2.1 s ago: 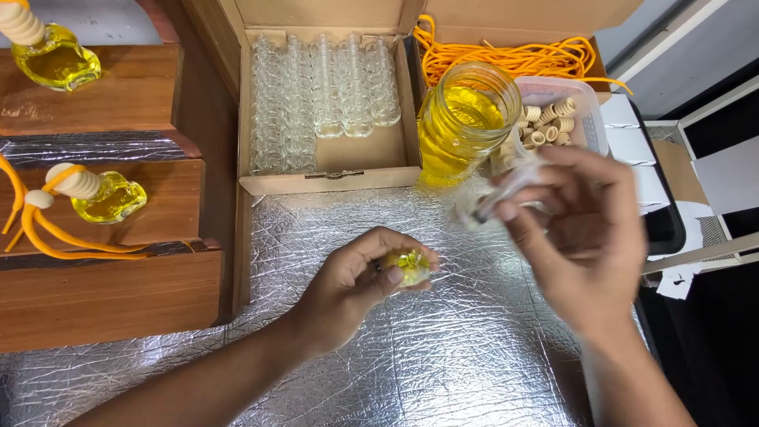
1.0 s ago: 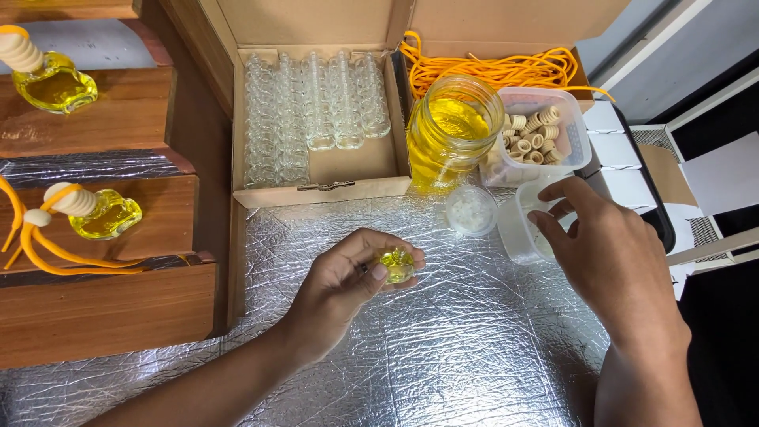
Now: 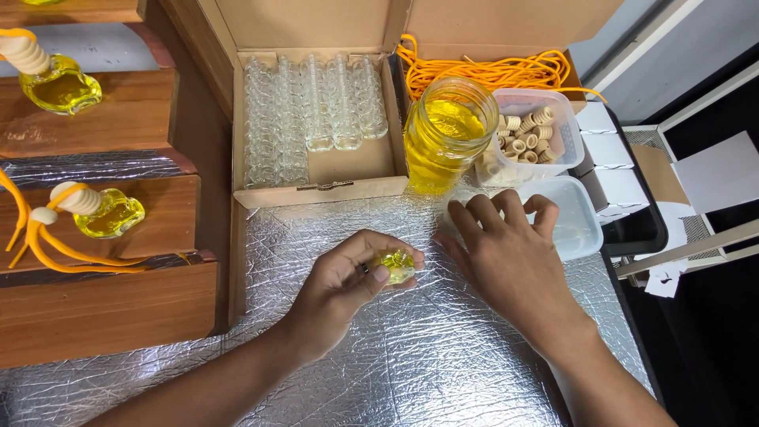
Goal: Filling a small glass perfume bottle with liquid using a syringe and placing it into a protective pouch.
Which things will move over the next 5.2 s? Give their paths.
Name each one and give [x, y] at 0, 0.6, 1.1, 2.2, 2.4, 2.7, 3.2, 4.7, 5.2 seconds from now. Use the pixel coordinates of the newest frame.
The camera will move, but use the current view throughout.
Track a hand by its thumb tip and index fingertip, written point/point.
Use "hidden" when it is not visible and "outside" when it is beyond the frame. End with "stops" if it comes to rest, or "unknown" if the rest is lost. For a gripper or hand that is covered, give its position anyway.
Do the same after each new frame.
right hand: [438, 240]/[457, 218] [450, 251]/[454, 227] [444, 260]/[452, 241] [441, 253]/[454, 244] [445, 251]/[451, 232] [451, 251]/[451, 226] [450, 255]/[454, 237] [405, 272]/[399, 246] [393, 297]/[398, 239]

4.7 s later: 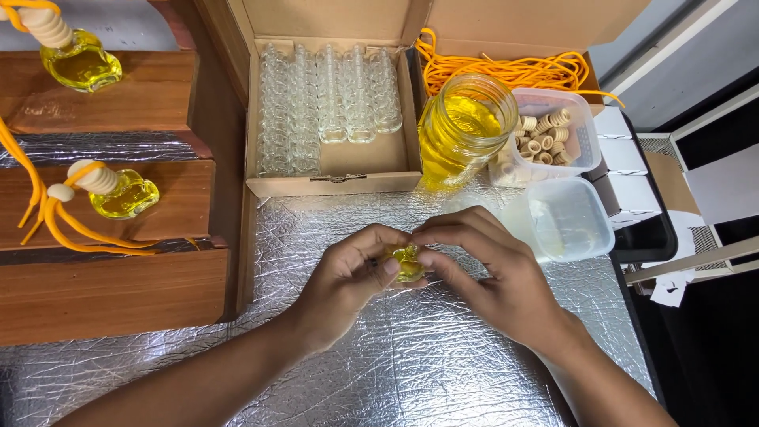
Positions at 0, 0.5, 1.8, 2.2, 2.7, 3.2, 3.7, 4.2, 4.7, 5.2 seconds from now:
small glass perfume bottle: [407, 263] [407, 263] [403, 258] [408, 267] [408, 268] [407, 268] [379, 231] [400, 249] [403, 256] [406, 264]
small translucent plastic stopper: hidden [412, 242] [407, 238] [413, 241] [412, 242] [409, 242] [378, 211] [402, 230] [406, 235] hidden
left hand: [403, 267]/[417, 255] [400, 266]/[414, 253] [394, 258]/[411, 246] [400, 265]/[422, 259] [399, 268]/[418, 260] [399, 268]/[418, 258] [371, 236]/[384, 217] [393, 252]/[408, 236] [394, 259]/[407, 242] [397, 264]/[410, 250]
right hand: [418, 269]/[413, 243] [403, 294]/[412, 236] [394, 289]/[408, 226] [395, 297]/[411, 243] [395, 298]/[410, 246] [395, 297]/[410, 252] [425, 268]/[423, 262] [422, 252]/[432, 255] [388, 310]/[407, 227] [397, 288]/[412, 245]

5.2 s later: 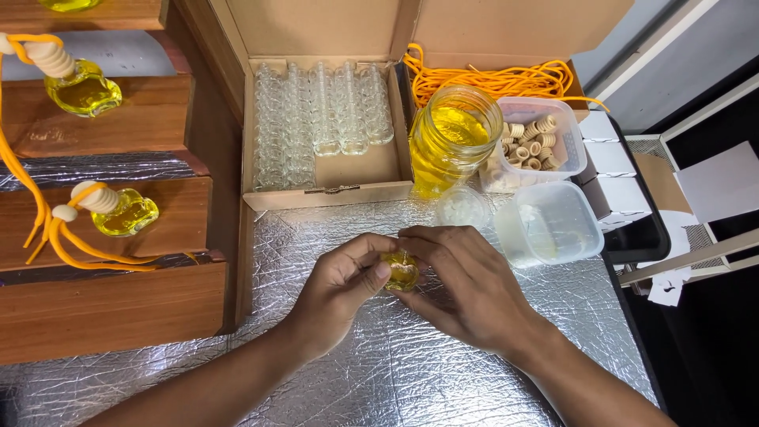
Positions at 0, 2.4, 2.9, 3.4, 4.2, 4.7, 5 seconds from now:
small glass perfume bottle: [400, 270] [412, 269] [433, 270] [400, 301] [383, 293] [377, 275] [379, 277]
dark grey and green cloth pouch: hidden [243, 401] [398, 308] [390, 295] [383, 302] stops
left hand: [390, 271]/[403, 257] outside/[261, 425] [354, 284]/[387, 267] [361, 270]/[352, 257] [365, 288]/[371, 279] [357, 277]/[354, 281] [358, 283]/[358, 283]
right hand: [391, 295]/[404, 252] [405, 299]/[417, 252] [423, 291]/[438, 243] [401, 325]/[391, 272] [392, 307]/[369, 274] [383, 300]/[387, 262] [383, 299]/[388, 264]

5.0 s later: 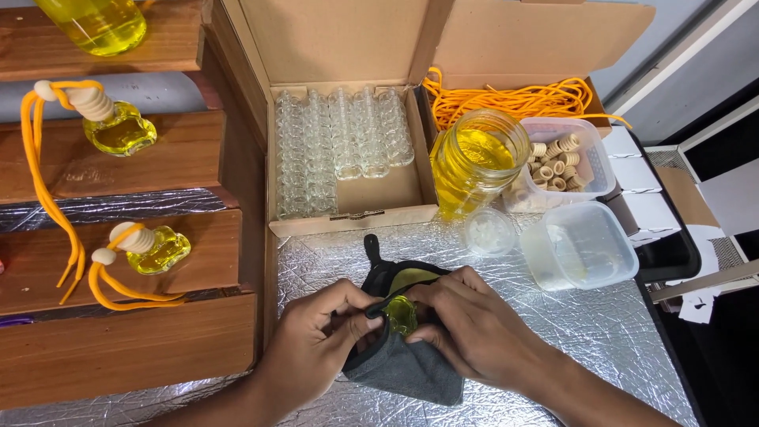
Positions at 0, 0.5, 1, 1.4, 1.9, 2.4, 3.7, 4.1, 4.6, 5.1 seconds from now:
left hand: [379, 321]/[379, 320] [382, 324]/[377, 328] [374, 315]/[369, 324] [373, 315]/[371, 323] [371, 310]/[370, 320] [373, 317]/[374, 321] [373, 312]/[375, 312] [376, 312]/[378, 303] [393, 337]/[391, 322] [391, 338]/[397, 318]
right hand: [406, 338]/[409, 300] [415, 340]/[413, 303] [414, 330]/[409, 300] [409, 340]/[415, 303] [405, 345]/[407, 301] [401, 347]/[406, 313] [398, 337]/[395, 304] [397, 343]/[404, 309] [393, 349]/[406, 323] [396, 340]/[411, 321]

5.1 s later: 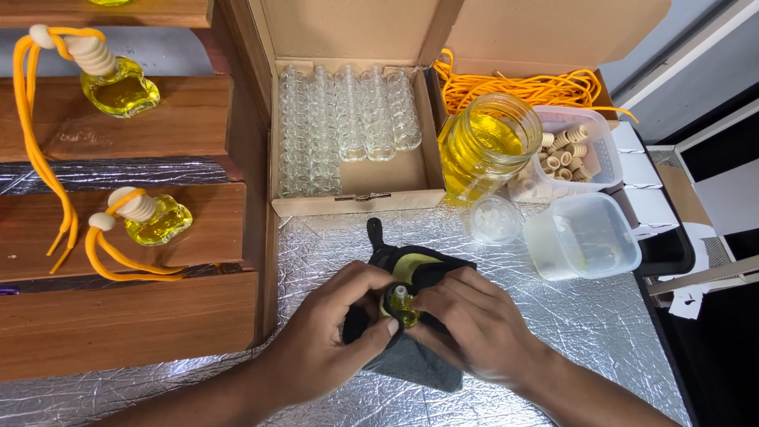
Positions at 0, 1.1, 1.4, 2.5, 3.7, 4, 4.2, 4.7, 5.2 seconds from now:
small glass perfume bottle: [401, 307] [401, 301] [388, 288] [394, 303] [389, 295] [394, 302] [393, 299] [396, 304] [397, 305]
small translucent plastic stopper: [401, 292] [397, 284] [385, 278] [389, 289] [387, 285] [392, 292] [391, 288] stops
left hand: [397, 321]/[403, 302] [397, 318]/[401, 294] [388, 304]/[389, 298] [401, 324]/[393, 299] [386, 301]/[385, 305] [401, 329]/[383, 313] [398, 318]/[378, 314] [379, 304]/[394, 292] [381, 305]/[392, 298]
right hand: [400, 324]/[417, 305] [399, 328]/[418, 298] [399, 324]/[405, 293] [398, 331]/[408, 300] [404, 329]/[406, 301] [400, 337]/[407, 304] stops

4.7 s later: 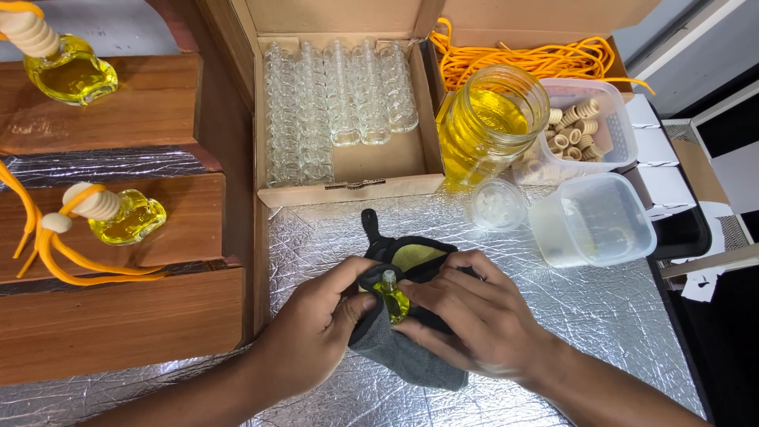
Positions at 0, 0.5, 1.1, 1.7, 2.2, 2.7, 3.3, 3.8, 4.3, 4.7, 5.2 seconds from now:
small translucent plastic stopper: [389, 276] [391, 278] [388, 278] [387, 295] [386, 285] [384, 293] [381, 294] [386, 289] stops
left hand: [375, 298]/[391, 284] [377, 299]/[389, 292] [372, 300]/[390, 280] [402, 337]/[392, 308] [377, 307]/[398, 284] [404, 329]/[394, 306] [403, 329]/[392, 313] [379, 310]/[396, 300] [377, 314]/[401, 298] [382, 307]/[389, 308] [374, 313]/[404, 295]

